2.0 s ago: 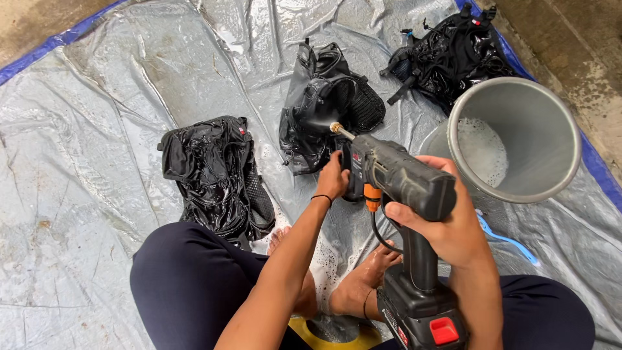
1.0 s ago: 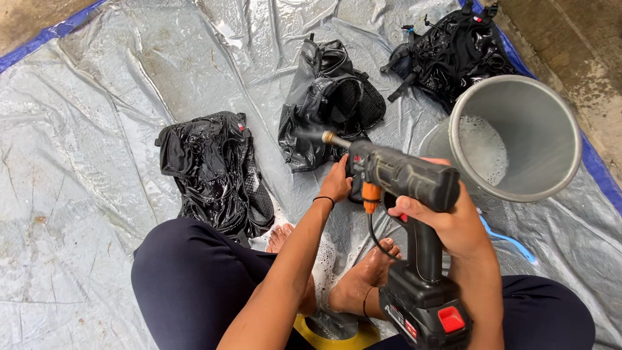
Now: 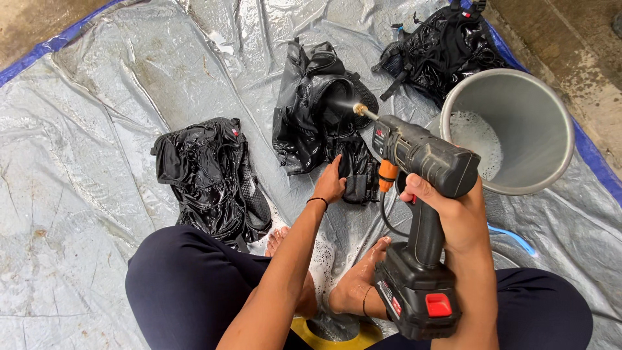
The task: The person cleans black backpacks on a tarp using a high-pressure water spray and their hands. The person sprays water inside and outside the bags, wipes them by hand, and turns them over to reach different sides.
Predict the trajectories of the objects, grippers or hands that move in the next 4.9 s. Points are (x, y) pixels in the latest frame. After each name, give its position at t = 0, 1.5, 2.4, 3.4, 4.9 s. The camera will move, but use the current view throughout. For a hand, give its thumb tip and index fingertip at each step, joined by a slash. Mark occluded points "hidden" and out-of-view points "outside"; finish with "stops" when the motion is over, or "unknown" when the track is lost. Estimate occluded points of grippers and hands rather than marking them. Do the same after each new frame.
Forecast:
black cordless pressure washer gun: (423, 157) (513, 186) (454, 178) (404, 195) (367, 239)
black and gray backpack with round logo: (321, 115) (312, 47) (348, 133) (325, 127) (324, 126)
left hand: (345, 178)/(340, 154) outside (282, 87)/(272, 68) (275, 166)/(273, 171) (304, 150)/(286, 159)
right hand: (409, 177)/(425, 163) (538, 249)/(546, 176) (439, 214)/(470, 170) (393, 214)/(413, 201) (352, 273)/(384, 243)

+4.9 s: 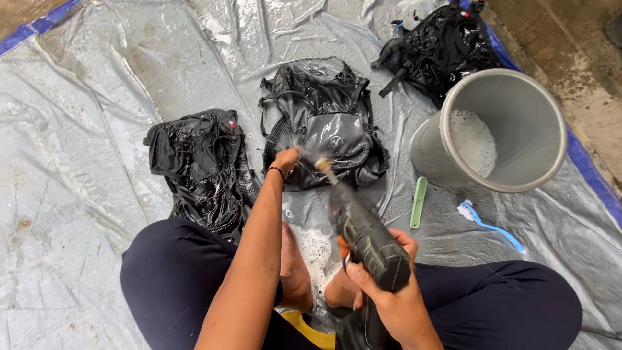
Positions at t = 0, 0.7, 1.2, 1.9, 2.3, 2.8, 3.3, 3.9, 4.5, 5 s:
black cordless pressure washer gun: (366, 236) (359, 173) (373, 181) (383, 198) (353, 184) (359, 183) (388, 196) (406, 209) (396, 186) (396, 182)
black and gray backpack with round logo: (322, 123) (308, 122) (316, 125) (320, 130) (333, 129) (327, 128) (324, 129) (321, 128) (322, 128) (317, 128)
left hand: (299, 146)/(281, 156) (325, 159)/(325, 153) (326, 161)/(324, 163) (312, 105)/(305, 103) (320, 88)/(322, 91) (329, 149)/(316, 137) (323, 127)/(322, 120) (330, 133)/(325, 129) (322, 127)/(316, 125) (327, 178)/(322, 177)
right hand: (352, 270)/(382, 240) (334, 201)/(375, 170) (350, 203)/(388, 178) (365, 229)/(397, 193) (337, 206)/(372, 184) (350, 189)/(343, 200) (373, 195)/(364, 212) (417, 196)/(399, 213) (396, 190)/(383, 202) (394, 184)/(378, 200)

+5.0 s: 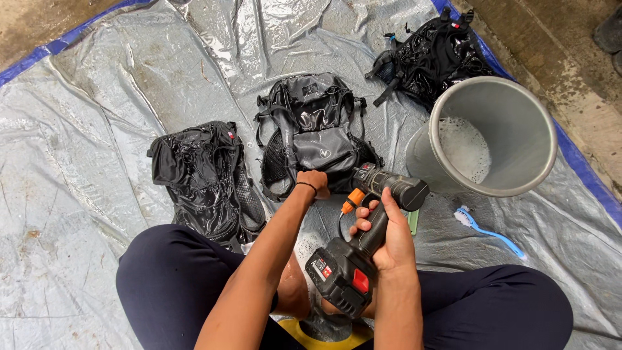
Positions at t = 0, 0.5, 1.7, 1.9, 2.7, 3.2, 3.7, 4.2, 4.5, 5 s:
black cordless pressure washer gun: (390, 186) (399, 188) (381, 200) (372, 193) (309, 202) (349, 198) (345, 212) (343, 201) (327, 192) (333, 193)
left hand: (327, 184)/(323, 184) (321, 171)/(317, 173) (324, 176)/(319, 173) (320, 175)/(317, 169) (319, 135)/(306, 123) (315, 164)/(307, 144) (304, 149)/(305, 149) (303, 152)/(304, 153) (311, 141)/(304, 141) (312, 142)/(305, 138)
right hand: (388, 187)/(372, 203) (401, 189)/(382, 206) (394, 204)/(383, 207) (373, 207)/(365, 207) (293, 234)/(315, 232) (339, 228)/(345, 233) (339, 243)/(352, 255) (336, 228)/(352, 236) (314, 223)/(331, 227) (317, 217)/(320, 223)

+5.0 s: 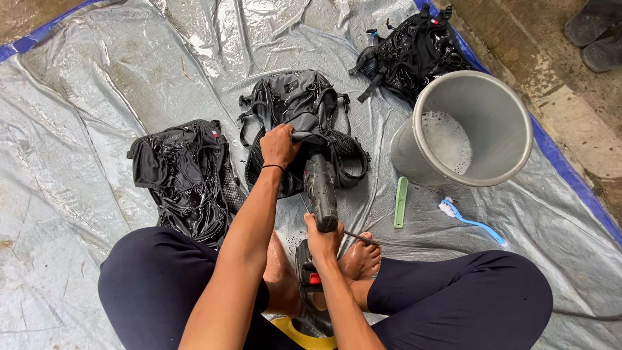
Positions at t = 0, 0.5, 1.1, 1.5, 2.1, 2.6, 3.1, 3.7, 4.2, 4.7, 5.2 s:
black cordless pressure washer gun: (321, 192) (317, 193) (337, 204) (341, 203) (337, 206) (336, 182) (329, 189) (349, 190) (332, 190) (329, 194) (342, 200)
left hand: (298, 141)/(291, 137) (296, 143)/(291, 135) (304, 149)/(302, 152) (309, 126)/(318, 119) (306, 126)/(317, 123) (321, 127)/(327, 120) (319, 141)/(335, 137) (320, 143)/(337, 140) (321, 142)/(336, 138) (314, 138)/(327, 136) (313, 135)/(327, 133)
right hand: (306, 216)/(309, 223) (303, 213)/(310, 220) (327, 232)/(344, 246) (326, 238)/(362, 252) (325, 243)/(357, 255) (320, 206)/(326, 220) (314, 204)/(317, 210) (329, 199)/(328, 206) (316, 205)/(320, 208) (317, 210)/(322, 213) (338, 221)/(348, 226)

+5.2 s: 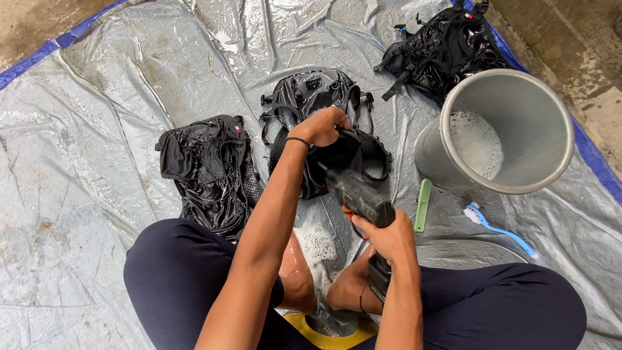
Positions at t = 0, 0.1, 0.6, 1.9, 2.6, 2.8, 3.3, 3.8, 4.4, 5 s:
black cordless pressure washer gun: (361, 198) (360, 200) (369, 185) (356, 203) (353, 207) (365, 205) (379, 196) (399, 190) (422, 201) (419, 227)
black and gray backpack with round logo: (321, 132) (321, 132) (323, 130) (321, 142) (323, 141) (326, 142) (329, 115) (355, 67) (312, 56) (302, 62)
left hand: (333, 131)/(348, 129) (332, 132)/(346, 129) (344, 138)/(354, 130) (307, 90)/(287, 77) (320, 94)/(300, 75) (322, 91)/(302, 96) (324, 60)/(315, 64) outside outside outside
right hand: (355, 219)/(365, 225) (360, 222)/(371, 228) (351, 204)/(356, 210) (344, 207)/(338, 210) (341, 212)/(334, 214) (349, 207)/(344, 209) (360, 205)/(361, 208) (384, 213)/(386, 215) (413, 233)/(420, 229) (418, 264)/(437, 263)

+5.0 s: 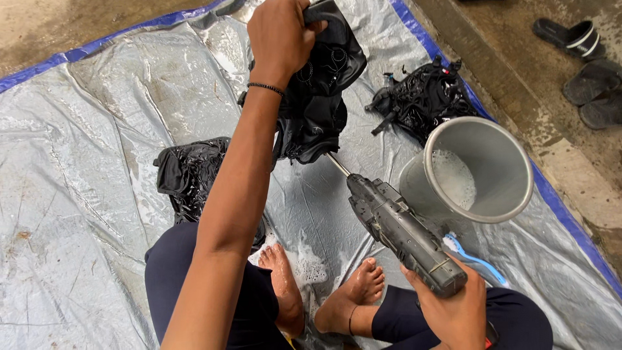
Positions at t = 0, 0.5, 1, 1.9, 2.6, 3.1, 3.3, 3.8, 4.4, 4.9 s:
black cordless pressure washer gun: (404, 233) (423, 230) (419, 237) (382, 221) (426, 233) (393, 229) (378, 229) (371, 227) (363, 223) (357, 212)
black and gray backpack with round logo: (313, 89) (327, 94) (295, 145) (275, 116) (381, 120) (307, 149) stops
left hand: (324, 25)/(293, 30) (338, 37)/(323, 48) unknown
right hand: (403, 266)/(420, 266) (415, 262)/(428, 261) (411, 267)/(432, 277) (380, 251)/(398, 259) (416, 263)/(441, 292) (387, 256)/(416, 280) (374, 258)/(393, 267) (369, 254)/(391, 266) (361, 250)/(383, 261) (358, 236)/(371, 241)

